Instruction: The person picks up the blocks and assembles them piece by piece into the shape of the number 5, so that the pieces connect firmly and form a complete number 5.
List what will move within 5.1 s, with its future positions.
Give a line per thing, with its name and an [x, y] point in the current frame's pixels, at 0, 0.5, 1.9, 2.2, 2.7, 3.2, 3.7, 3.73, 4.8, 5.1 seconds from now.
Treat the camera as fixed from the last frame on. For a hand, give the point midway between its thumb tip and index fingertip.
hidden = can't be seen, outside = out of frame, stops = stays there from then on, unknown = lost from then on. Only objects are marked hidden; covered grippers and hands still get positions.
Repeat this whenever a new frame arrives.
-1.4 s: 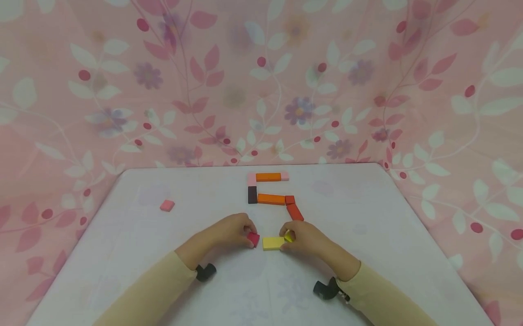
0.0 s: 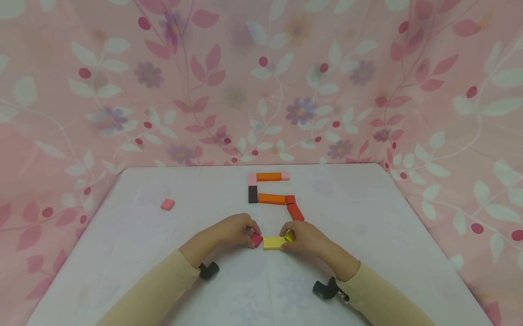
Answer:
salmon pink square block: [168, 205] [168, 205] [168, 205] [168, 205] [168, 205] [168, 205] [176, 207] [176, 207] [193, 213] [202, 216]
left hand: [256, 242] [255, 241] [214, 211] [188, 202] [167, 199] [164, 203] [174, 205] [174, 205] [191, 214] [201, 216]

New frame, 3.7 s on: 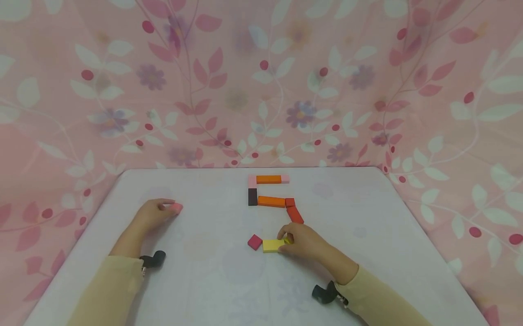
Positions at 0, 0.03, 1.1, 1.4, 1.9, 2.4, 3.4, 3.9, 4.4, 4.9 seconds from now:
salmon pink square block: [176, 208] [177, 208] [192, 214] [202, 217] [219, 225] [235, 231] [244, 231] [247, 231] stops
left hand: [174, 206] [174, 207] [191, 216] [201, 217] [218, 226] [234, 233] [244, 234] [247, 234] [247, 236] [251, 238]

